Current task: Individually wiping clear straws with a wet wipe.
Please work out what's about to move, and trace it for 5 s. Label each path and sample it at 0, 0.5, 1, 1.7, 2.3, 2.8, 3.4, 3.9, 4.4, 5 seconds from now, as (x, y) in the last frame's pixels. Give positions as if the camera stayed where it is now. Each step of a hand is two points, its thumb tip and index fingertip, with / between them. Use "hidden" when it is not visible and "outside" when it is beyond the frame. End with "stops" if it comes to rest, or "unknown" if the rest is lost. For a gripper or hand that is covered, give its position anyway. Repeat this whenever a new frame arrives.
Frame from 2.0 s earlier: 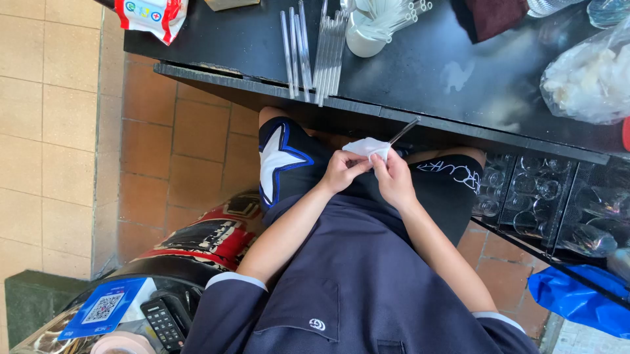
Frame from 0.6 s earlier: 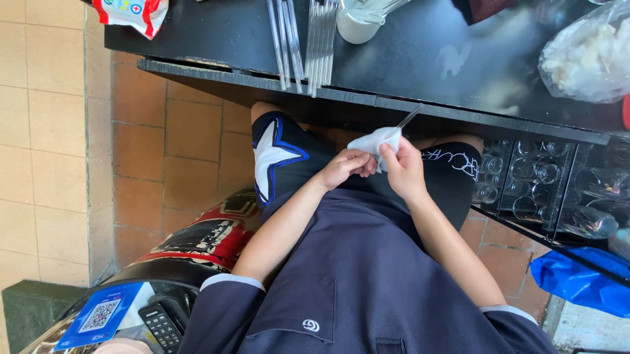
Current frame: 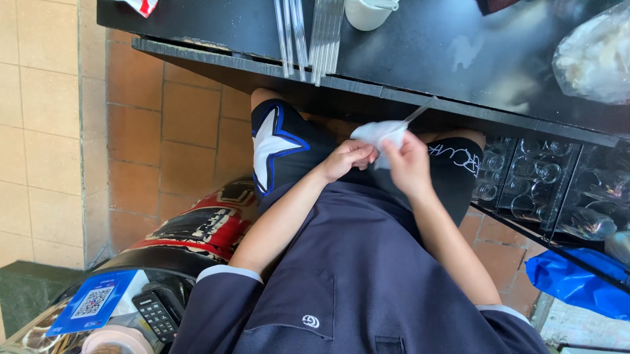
white wet wipe: (380, 137) (413, 118) (433, 115) (405, 125) (427, 113) (410, 122) (416, 116) (402, 125) (381, 128) (376, 154)
clear straw: (402, 125) (399, 133) (405, 133) (401, 131) (406, 129) (406, 133) (405, 132) (399, 131) (396, 123) (383, 149)
left hand: (370, 147)/(370, 161) (370, 146)/(369, 161) (372, 148)/(375, 161) (374, 152)/(378, 151) (376, 148)/(382, 148) (379, 154)/(383, 153) (377, 151)/(382, 150) (379, 160)/(379, 158) (373, 149)/(375, 152) (357, 127)/(370, 125)
right hand: (387, 139)/(384, 136) (419, 120)/(414, 117) (433, 113)/(434, 107) (400, 126)/(401, 120) (430, 110)/(428, 106) (413, 122)/(413, 116) (416, 112)/(416, 110) (401, 124)/(397, 120) (382, 137)/(376, 131) (392, 138)/(381, 146)

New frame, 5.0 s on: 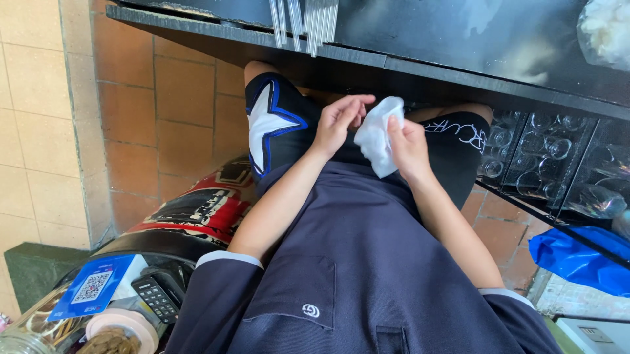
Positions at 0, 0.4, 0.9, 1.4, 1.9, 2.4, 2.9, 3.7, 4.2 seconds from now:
white wet wipe: (378, 135) (368, 139) (367, 141) (370, 139) (375, 148) (364, 127) (376, 145) (374, 147) (370, 149)
clear straw: (385, 130) (379, 134) (362, 124) (383, 143) (369, 126) (372, 133) (382, 138) (382, 139) (365, 126)
left hand: (358, 105)/(372, 103) (366, 113)/(377, 105) (333, 90)/(338, 88) (369, 115)/(375, 113) (339, 93)/(349, 93) (360, 107)/(363, 106) (365, 113)/(373, 115) (368, 114)/(375, 115) (339, 90)/(346, 90)
right hand: (396, 117)/(383, 126) (372, 128)/(365, 128) (373, 133)/(363, 142) (378, 120)/(364, 128) (380, 131)/(368, 144) (366, 124)/(363, 130) (383, 126)/(370, 136) (380, 131)/(368, 141) (370, 137)/(368, 145)

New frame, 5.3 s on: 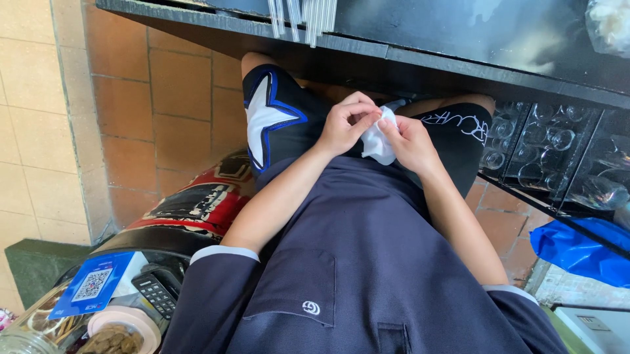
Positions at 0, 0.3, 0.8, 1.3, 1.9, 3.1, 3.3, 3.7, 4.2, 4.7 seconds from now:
white wet wipe: (379, 138) (381, 133) (394, 130) (401, 116) (399, 118) (406, 120) (405, 119) (402, 122) (397, 116) (404, 102)
clear straw: (388, 136) (385, 130) (267, 63) outside outside hidden hidden hidden hidden hidden
clear straw: hidden hidden hidden hidden hidden hidden outside (369, 39) (416, 113) (410, 106)
left hand: (376, 113)/(379, 112) (375, 108)/(375, 107) (232, 80)/(240, 71) (258, 31)/(260, 20) outside unknown
right hand: (381, 122)/(378, 133) (381, 122)/(377, 131) (417, 114)/(395, 119) (438, 104)/(408, 98) (433, 107)/(403, 101) (445, 109)/(412, 97) (443, 108)/(410, 97) (443, 113)/(403, 95) (418, 119)/(401, 113) (418, 104)/(404, 101)

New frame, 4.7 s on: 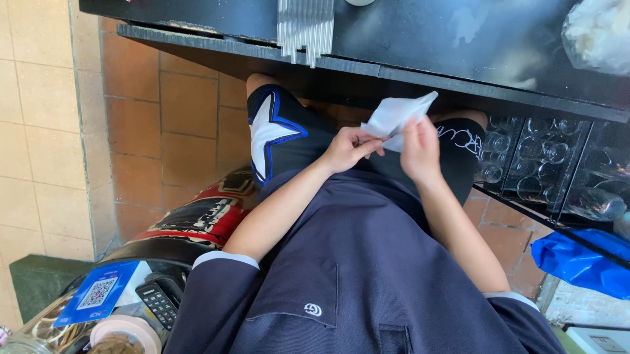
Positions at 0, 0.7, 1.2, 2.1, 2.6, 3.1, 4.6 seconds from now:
white wet wipe: (397, 117) (418, 108) (410, 109) (415, 120) (372, 139) (371, 152) (377, 143)
clear straw: (404, 121) (408, 121) (405, 120) (441, 88) (379, 119) (375, 121) (370, 127)
left hand: (380, 145)/(387, 141) (375, 133)/(383, 134) (376, 137)/(375, 131) (368, 123)/(376, 118) (361, 115)/(374, 118) (354, 110)/(362, 95) (357, 113)/(363, 103)
right hand: (410, 118)/(397, 116) (438, 110)/(425, 101) (425, 109)/(414, 105) (429, 115)/(416, 112) (382, 135)/(375, 130) (374, 138)/(362, 132) (378, 132)/(370, 125)

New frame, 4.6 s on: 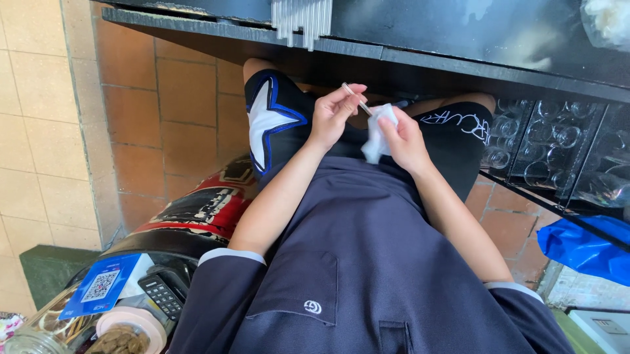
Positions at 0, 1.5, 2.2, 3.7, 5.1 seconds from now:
white wet wipe: (379, 131) (382, 134) (372, 128) (396, 110) (403, 104)
clear straw: (371, 114) (365, 107) (375, 115) (426, 102) (417, 103)
left hand: (358, 99)/(364, 89) (335, 82)/(339, 70) (350, 91)/(350, 86) (387, 130)/(386, 118) (373, 114)/(379, 127)
right hand: (380, 119)/(371, 112) (380, 120)/(373, 127) (372, 117)/(373, 120) (412, 113)/(401, 103) (407, 107)/(400, 104)

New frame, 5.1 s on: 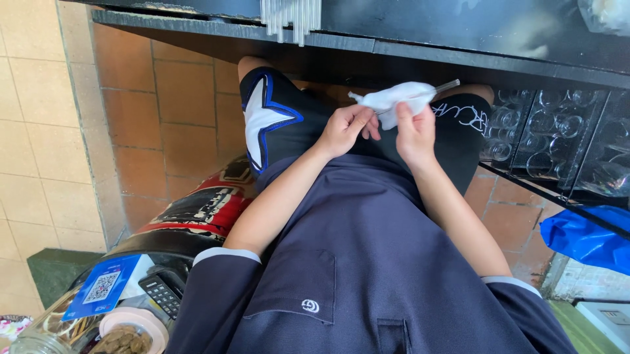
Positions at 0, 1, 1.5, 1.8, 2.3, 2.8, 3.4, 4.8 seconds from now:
white wet wipe: (399, 100) (430, 91) (400, 99) (438, 82) (446, 78) (407, 97) (386, 103) (366, 139)
clear straw: (413, 99) (411, 101) (419, 100) (414, 97) (418, 99) (422, 98) (417, 98) (363, 112)
left hand: (369, 111)/(375, 124) (369, 106)/(374, 117) (378, 117)/(374, 115) (368, 104)/(382, 105) (377, 119)/(378, 115) (374, 112)/(377, 115) (372, 114)/(377, 124) (344, 89)/(353, 73)
right hand: (403, 103)/(396, 100) (443, 93)/(433, 85) (411, 99)/(403, 92) (458, 85)/(449, 76) (469, 80)/(456, 70) (417, 96)/(408, 92) (401, 102)/(392, 100) (369, 125)/(358, 125)

